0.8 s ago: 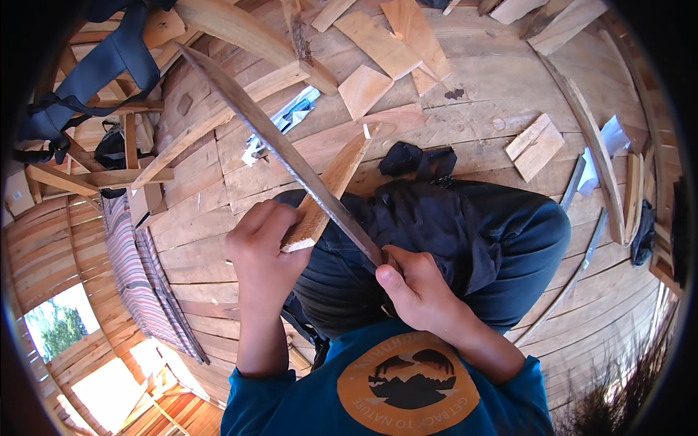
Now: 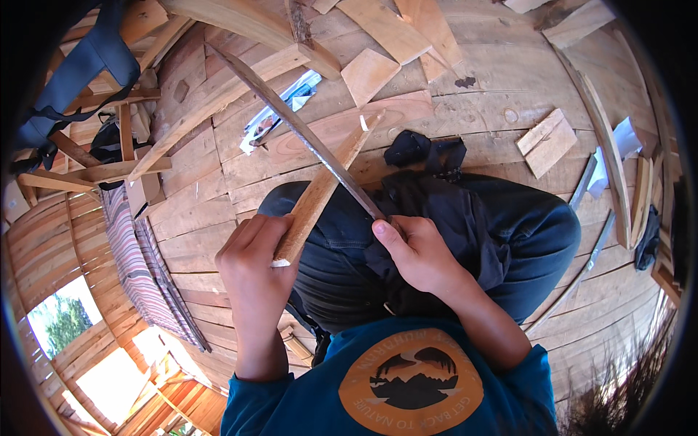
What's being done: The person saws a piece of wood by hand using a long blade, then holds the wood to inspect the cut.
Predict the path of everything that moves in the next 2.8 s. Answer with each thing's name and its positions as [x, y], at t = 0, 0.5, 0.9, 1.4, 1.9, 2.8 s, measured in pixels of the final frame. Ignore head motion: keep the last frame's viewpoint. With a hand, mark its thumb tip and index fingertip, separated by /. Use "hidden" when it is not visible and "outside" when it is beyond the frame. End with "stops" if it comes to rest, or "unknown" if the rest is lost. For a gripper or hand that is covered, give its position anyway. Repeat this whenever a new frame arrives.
long machete blade: [305, 136] [256, 173] [253, 174] [281, 164] [280, 164] [284, 151]
left hand: [299, 230]/[286, 223] [296, 231]/[288, 219] [300, 227]/[292, 217] [307, 236]/[299, 227] [308, 234]/[300, 227] [302, 212]/[288, 211]
right hand: [374, 228]/[394, 253] [360, 256]/[381, 264] [361, 261]/[386, 278] [386, 265]/[407, 278] [392, 259]/[408, 274] [377, 248]/[399, 269]

